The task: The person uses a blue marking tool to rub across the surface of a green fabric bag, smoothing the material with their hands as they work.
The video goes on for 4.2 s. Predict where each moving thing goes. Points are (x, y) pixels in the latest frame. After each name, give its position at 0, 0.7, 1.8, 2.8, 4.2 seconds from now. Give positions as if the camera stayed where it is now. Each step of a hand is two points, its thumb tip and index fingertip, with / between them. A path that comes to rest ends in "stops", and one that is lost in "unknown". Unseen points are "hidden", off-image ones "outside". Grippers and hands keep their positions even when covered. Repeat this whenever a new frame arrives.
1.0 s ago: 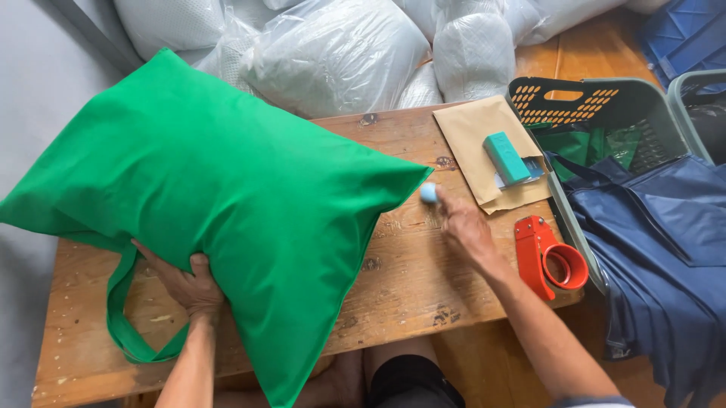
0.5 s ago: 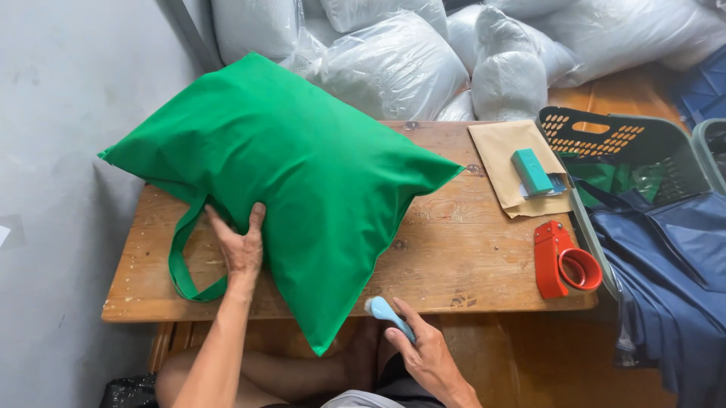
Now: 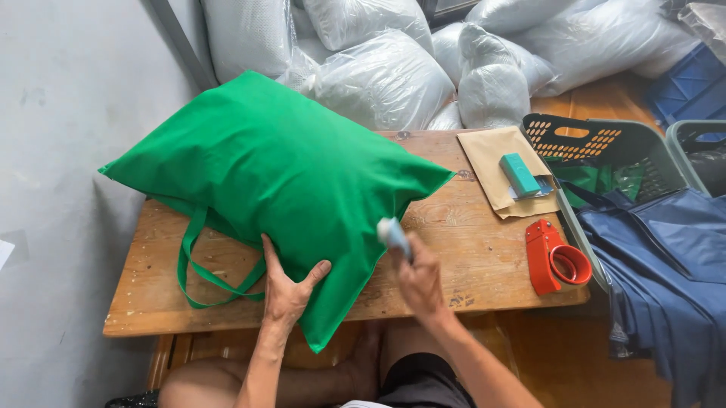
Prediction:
stuffed green fabric bag: (284, 176) (326, 170) (336, 167) (332, 168) (331, 177)
light blue brush tool: (396, 237) (434, 241) (391, 292) (297, 330) (360, 285)
left hand: (332, 263)/(263, 232) (305, 244)/(269, 197) (289, 323)/(291, 335) (281, 322)/(286, 325) (304, 317)/(321, 313)
right hand: (390, 241)/(390, 256) (429, 251)/(433, 239) (400, 311)/(400, 284) (310, 340)/(301, 315) (367, 297)/(365, 275)

